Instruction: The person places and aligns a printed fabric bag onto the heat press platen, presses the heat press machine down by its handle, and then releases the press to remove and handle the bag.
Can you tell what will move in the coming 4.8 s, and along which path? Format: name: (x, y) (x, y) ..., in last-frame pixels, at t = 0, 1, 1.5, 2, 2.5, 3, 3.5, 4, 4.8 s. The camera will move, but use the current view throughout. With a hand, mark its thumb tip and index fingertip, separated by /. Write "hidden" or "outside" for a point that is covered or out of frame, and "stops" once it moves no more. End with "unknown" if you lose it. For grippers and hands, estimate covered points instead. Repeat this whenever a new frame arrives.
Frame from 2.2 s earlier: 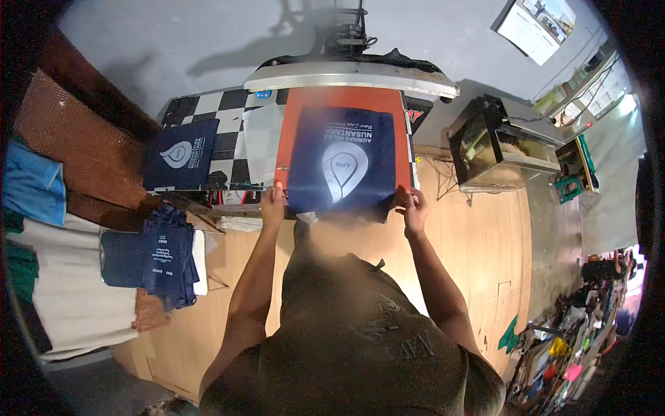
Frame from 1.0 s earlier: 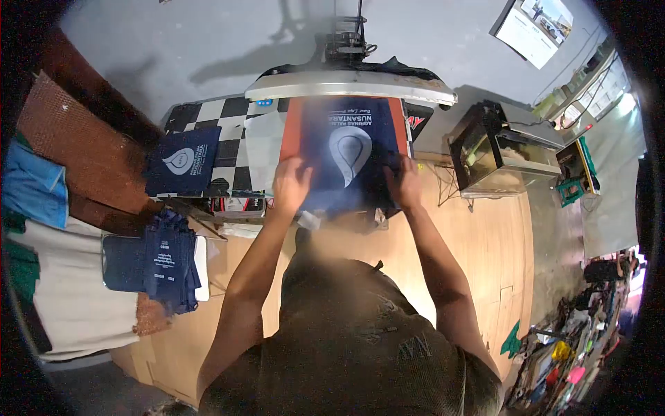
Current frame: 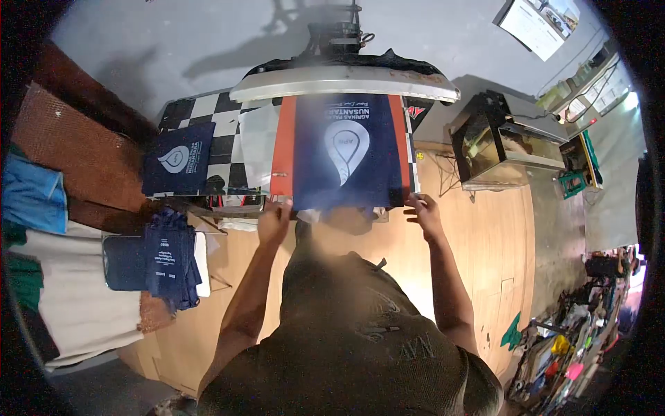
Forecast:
navy tote bag with white logo: (346, 151) (344, 144) (341, 147) (341, 143) (346, 187) stops
heat press upper platen with black lever handle: (345, 68) (345, 68) (345, 68) (345, 68) (345, 68) (345, 68) (340, 71) (343, 74) (345, 88)
left hand: (286, 201)/(283, 208) (296, 190)/(293, 201) (319, 170)/(312, 167) (340, 173)/(329, 149) (333, 180)/(314, 153) outside outside outside outside
right hand: (411, 198)/(413, 196) (399, 191)/(403, 192) (371, 173)/(381, 166) (352, 176)/(366, 149) (358, 175)/(370, 148) (378, 9)/outside outside outside outside

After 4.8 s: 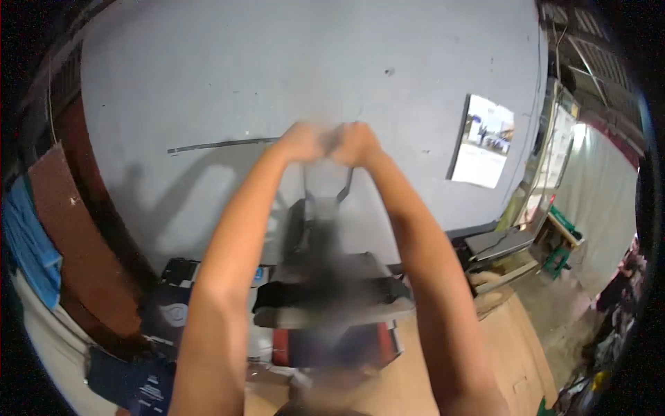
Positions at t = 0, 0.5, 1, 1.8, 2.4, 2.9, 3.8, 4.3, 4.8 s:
heat press upper platen with black lever handle: (330, 281) (322, 296) (324, 301) (330, 289) (325, 298) (330, 316) stops
left hand: (328, 153)/(319, 149) (330, 233)/(319, 223) (325, 246)/(314, 237) (336, 189)/(317, 183) (327, 223)/(316, 219) (324, 292)/(321, 286) (328, 289)/(322, 280) (325, 338)/(320, 330) (325, 351)/(321, 344)
right hand: (332, 152)/(341, 146) (338, 244)/(345, 240) (338, 244)/(345, 235) (323, 192)/(345, 175) (338, 220)/(344, 214) (345, 290)/(348, 283) (341, 290)/(343, 280) (341, 337)/(347, 326) (339, 349)/(346, 342)

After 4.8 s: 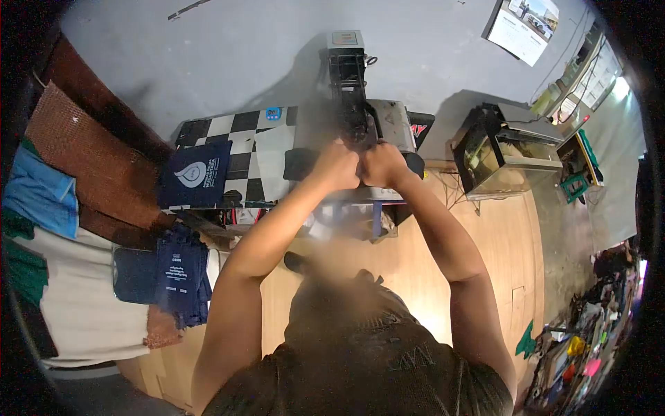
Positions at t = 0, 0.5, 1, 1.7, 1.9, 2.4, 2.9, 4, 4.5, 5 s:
navy tote bag with white logo: (353, 214) (353, 214) (353, 214) (353, 214) hidden hidden hidden hidden (357, 203) (351, 184)
left hand: (349, 176)/(345, 168) (350, 181)/(346, 174) (352, 180)/(349, 174) (353, 180)/(349, 174) (353, 181)/(349, 175) (354, 182)/(349, 177) (355, 180)/(355, 169) (318, 199)/(310, 195) (341, 191)/(335, 186) (338, 189)/(334, 190)
right hand: (364, 175)/(373, 168) (365, 182)/(373, 178) (364, 182)/(371, 177) (363, 183)/(369, 178) (363, 184)/(369, 179) (364, 179)/(367, 175) (365, 177)/(365, 172) (394, 188)/(395, 157) (387, 212)/(386, 207) (362, 182)/(358, 163)

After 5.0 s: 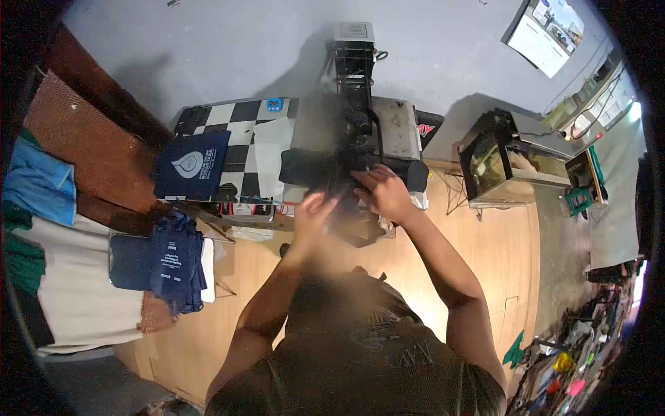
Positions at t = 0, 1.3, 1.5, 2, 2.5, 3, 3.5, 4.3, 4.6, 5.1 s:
navy tote bag with white logo: (347, 193) (354, 183) (353, 184) (343, 203) (371, 213) (383, 228) (374, 228) (396, 247) (396, 247) (377, 230)
left hand: (332, 199)/(328, 199) (348, 175)/(352, 167) (344, 175)/(346, 166) (323, 168)/(308, 157) (357, 221)/(358, 219) (394, 202)/(405, 176) (383, 194)/(394, 168) (404, 277)/(418, 271) (399, 268)/(406, 267) (383, 247)/(379, 250)
right hand: (358, 194)/(355, 174) (356, 193)/(357, 168) (355, 193)/(356, 167) (352, 194)/(354, 174) (402, 208)/(401, 200) (403, 220)/(402, 214) (397, 227)/(400, 220) (431, 248)/(441, 232) (442, 245)/(444, 232) (415, 246)/(413, 240)

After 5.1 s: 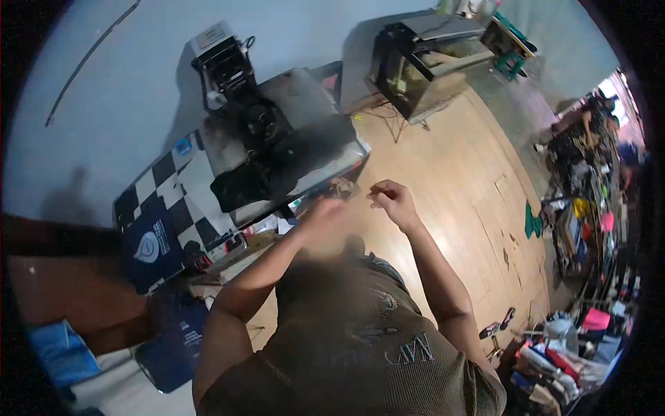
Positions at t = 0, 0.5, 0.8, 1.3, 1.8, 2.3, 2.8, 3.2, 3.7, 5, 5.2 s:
navy tote bag with white logo: (321, 210) (309, 203) (315, 203) (321, 205) (320, 202) (328, 197) (339, 196) (330, 201) (324, 200) (328, 211) (328, 210)
left hand: (347, 213)/(346, 218) (329, 205)/(326, 210) (325, 195)/(323, 198) (331, 200)/(331, 201) (331, 207)/(330, 208) (324, 198)/(320, 193) (325, 189)/(321, 189) (326, 191)/(324, 191) (328, 192)/(326, 194) (327, 193)/(329, 196) (326, 202)/(325, 200)
right hand: (375, 195)/(371, 190) (333, 206)/(329, 201) (340, 217)/(335, 212) (347, 193)/(341, 190) (334, 199)/(332, 196) (332, 200)/(334, 194) (339, 215)/(342, 210) (344, 217)/(344, 217) (335, 195)/(333, 189) (350, 231)/(349, 233) (352, 231)/(349, 233)

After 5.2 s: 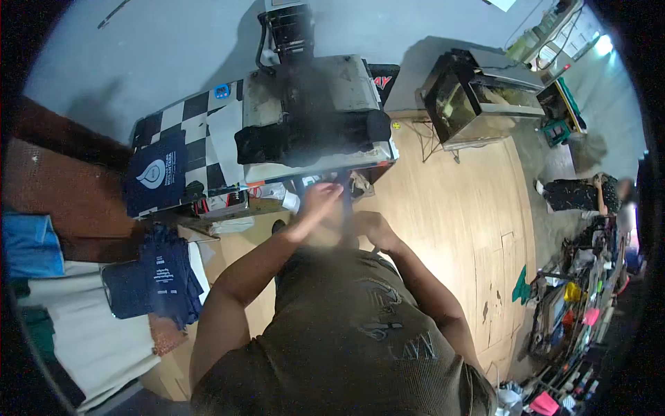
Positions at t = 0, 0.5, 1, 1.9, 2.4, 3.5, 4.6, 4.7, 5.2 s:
navy tote bag with white logo: (341, 192) (324, 186) (319, 184) (312, 180) (321, 182) stops
left hand: (340, 188)/(340, 186) (301, 186)/(307, 187) (300, 191)/(308, 195) (304, 215)/(313, 215) (300, 209)/(312, 212) (302, 210)/(307, 210) (317, 222)/(315, 216) stops
right hand: (354, 225)/(351, 225) (350, 226)/(345, 226) (367, 193)/(368, 182) (315, 193)/(314, 191) (346, 183)/(344, 182) (359, 195)/(355, 195) (341, 209)/(337, 198) (345, 207)/(342, 198) (352, 206)/(346, 193)

